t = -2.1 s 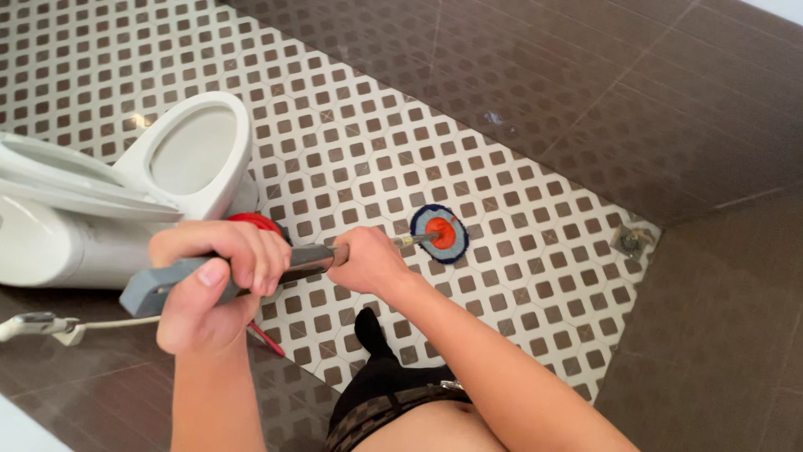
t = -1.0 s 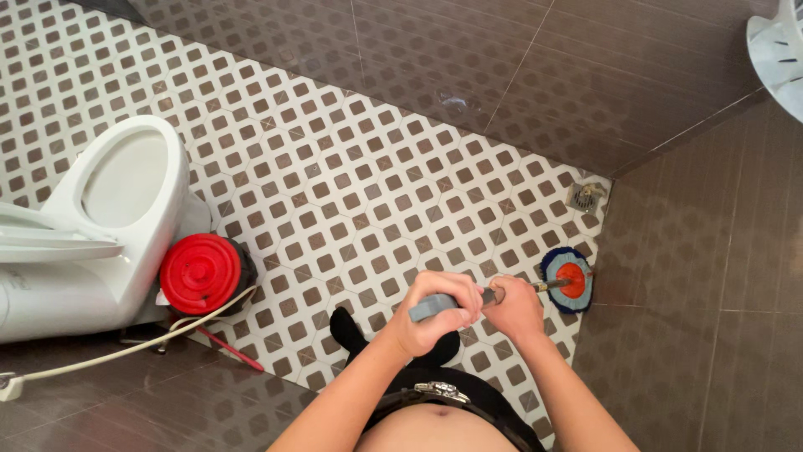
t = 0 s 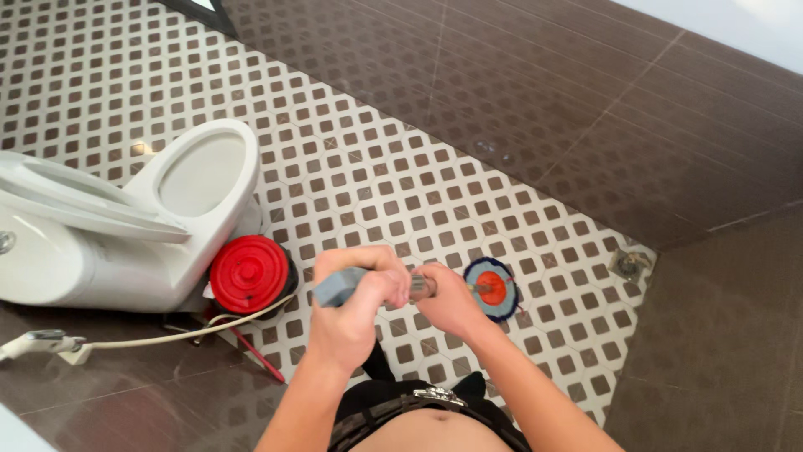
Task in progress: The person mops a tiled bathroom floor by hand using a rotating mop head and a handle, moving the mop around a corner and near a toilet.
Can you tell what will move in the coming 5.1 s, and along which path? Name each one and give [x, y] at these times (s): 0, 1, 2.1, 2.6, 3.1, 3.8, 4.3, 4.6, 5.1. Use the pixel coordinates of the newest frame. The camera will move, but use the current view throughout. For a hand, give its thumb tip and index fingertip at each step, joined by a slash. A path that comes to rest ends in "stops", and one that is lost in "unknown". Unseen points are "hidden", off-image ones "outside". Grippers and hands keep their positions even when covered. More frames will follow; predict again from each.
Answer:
spin mop with grey handle and round blue-orange head: [424, 288] [279, 262] [432, 273] [547, 312] [580, 325] [521, 296] [432, 252] [372, 238] [309, 222]
left hand: [388, 277]/[392, 301] [231, 287]/[237, 287] [371, 244]/[385, 246] [519, 310]/[527, 314] [568, 337]/[575, 339] [510, 303]/[513, 307] [409, 253]/[416, 260] [335, 242]/[345, 241] [267, 235]/[274, 231]
right hand: [419, 296]/[412, 276] [283, 275]/[295, 263] [420, 283]/[426, 280] [527, 319]/[531, 308] [561, 326]/[572, 310] [504, 302]/[509, 283] [426, 264]/[426, 248] [377, 247]/[372, 234] [317, 238]/[315, 225]

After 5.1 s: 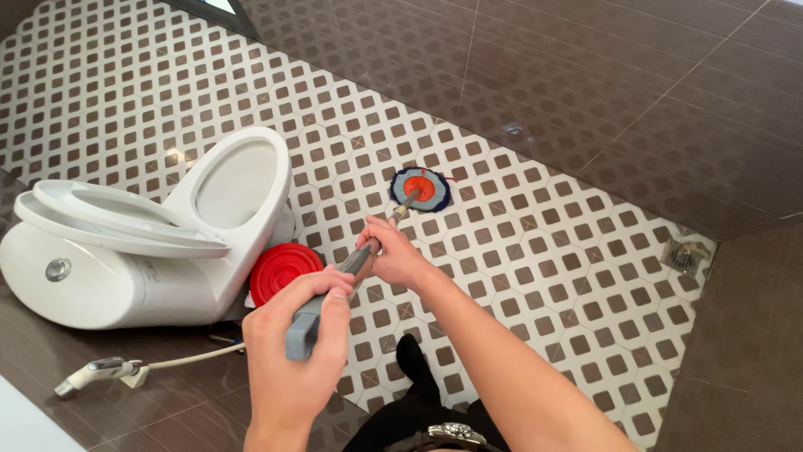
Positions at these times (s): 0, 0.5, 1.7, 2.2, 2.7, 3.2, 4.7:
spin mop with grey handle and round blue-orange head: [364, 255] [348, 266] [575, 308] [680, 355] [696, 368] [648, 348] [380, 257]
left hand: [335, 291]/[341, 284] [295, 308]/[307, 304] [555, 331]/[564, 334] [719, 409]/[720, 410] [728, 423]/[730, 420] [667, 400]/[665, 387] [373, 289]/[368, 269]
right hand: [365, 261]/[363, 248] [355, 265]/[354, 257] [549, 309]/[553, 297] [647, 350]/[647, 339] [648, 366]/[659, 339] [606, 349]/[625, 313] [374, 275]/[374, 250]

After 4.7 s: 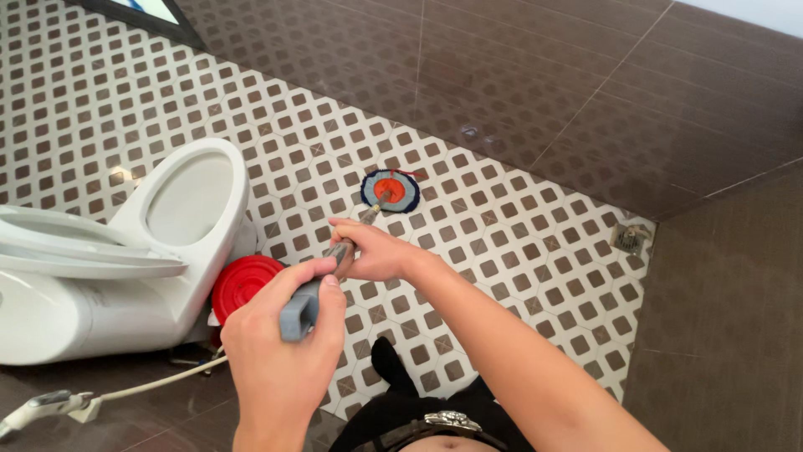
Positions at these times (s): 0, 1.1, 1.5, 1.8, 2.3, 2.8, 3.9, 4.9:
spin mop with grey handle and round blue-orange head: [340, 255] [356, 294] [458, 277] [545, 277] [652, 313] [668, 342] [501, 279] [318, 221]
left hand: [330, 281]/[324, 263] [303, 344]/[316, 320] [435, 298]/[436, 289] [550, 285]/[539, 282] [685, 336]/[681, 329] [699, 381]/[717, 376] [497, 302]/[506, 296] [289, 246]/[300, 239]
right hand: [337, 275]/[336, 251] [348, 308]/[366, 295] [436, 288]/[453, 281] [508, 284]/[525, 283] [604, 317]/[619, 309] [610, 340]/[633, 320] [468, 284]/[475, 260] [312, 239]/[326, 226]

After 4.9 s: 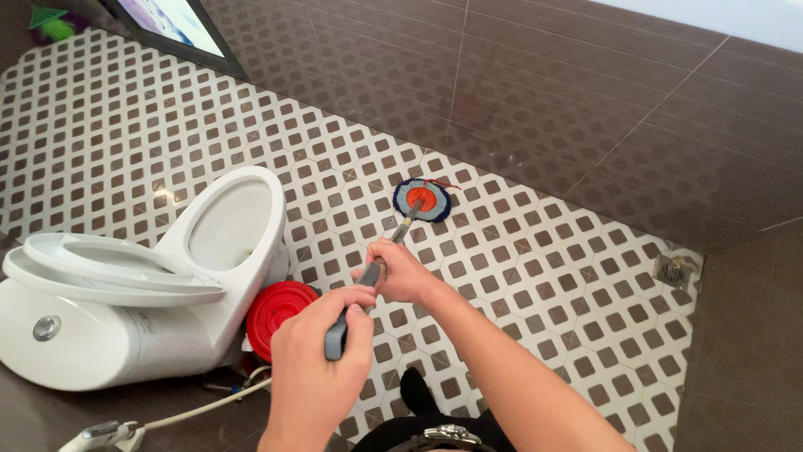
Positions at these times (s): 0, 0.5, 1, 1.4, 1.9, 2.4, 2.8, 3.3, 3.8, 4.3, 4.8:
spin mop with grey handle and round blue-orange head: [374, 270] [385, 264] [399, 262] [514, 246] [665, 265] [693, 251] [695, 244] [621, 201] [509, 166] [396, 159] [361, 188]
left hand: [358, 308]/[368, 299] [370, 280]/[378, 283] [351, 281]/[366, 278] [488, 240]/[496, 246] [673, 248]/[684, 255] [709, 229]/[712, 241] [715, 227]/[700, 242] [639, 176]/[630, 197] [511, 135]/[511, 159] [391, 142]/[388, 157] [321, 197]/[326, 205]
right hand: [361, 282]/[375, 269] [369, 268]/[383, 258] [392, 280]/[399, 269] [492, 263]/[494, 255] [622, 285]/[638, 281] [641, 270]/[658, 267] [644, 253]/[661, 260] [580, 223]/[593, 221] [480, 196]/[491, 192] [380, 195]/[390, 184] [351, 213]/[360, 208]

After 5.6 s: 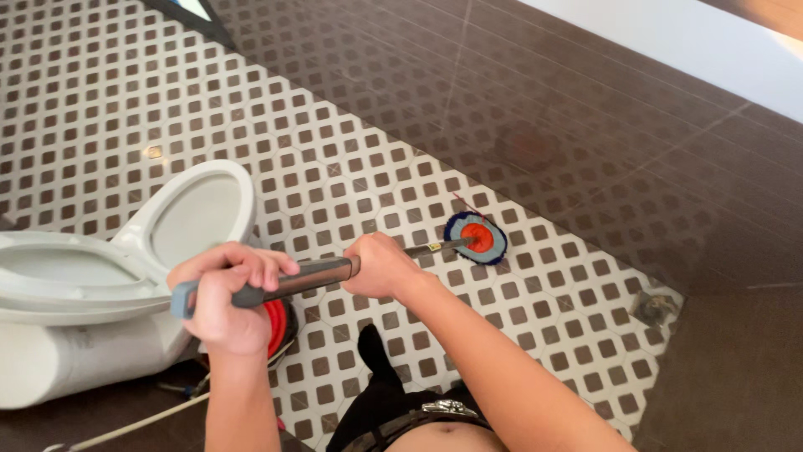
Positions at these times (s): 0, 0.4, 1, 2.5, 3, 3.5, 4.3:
spin mop with grey handle and round blue-orange head: [344, 267] [471, 266] [611, 304] [439, 248] [298, 231] [262, 244] [388, 258]
left hand: [232, 275]/[257, 278] [409, 237]/[425, 250] [589, 289]/[588, 292] [398, 230]/[401, 254] [218, 230]/[238, 254] [157, 249]/[179, 265] [307, 247]/[322, 258]
right hand: [350, 279]/[358, 279] [456, 276]/[462, 276] [573, 299]/[583, 301] [417, 251]/[413, 229] [307, 241]/[287, 225] [281, 254]/[278, 248] [387, 260]/[387, 261]

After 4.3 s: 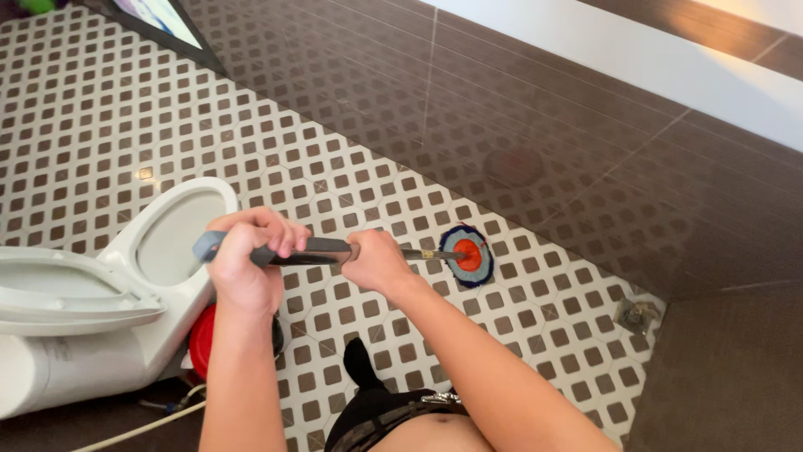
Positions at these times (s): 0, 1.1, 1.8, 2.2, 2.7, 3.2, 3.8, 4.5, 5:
spin mop with grey handle and round blue-orange head: [345, 251] [576, 298] [582, 319] [541, 284] [444, 186] [288, 127] [243, 137] [257, 161] [344, 125]
left hand: [257, 234]/[272, 245] [556, 272]/[555, 285] [562, 299]/[558, 315] [516, 252]/[512, 268] [402, 124]/[401, 143] [195, 71]/[216, 91] [138, 96]/[161, 111] [131, 121]/[158, 140] [264, 55]/[277, 69]
right hand: [351, 258]/[352, 259] [554, 303]/[557, 297] [555, 322]/[561, 314] [526, 294]/[526, 281] [440, 207]/[432, 198] [300, 162]/[290, 150] [257, 174]/[249, 165] [282, 197]/[287, 194] [352, 162]/[360, 163]

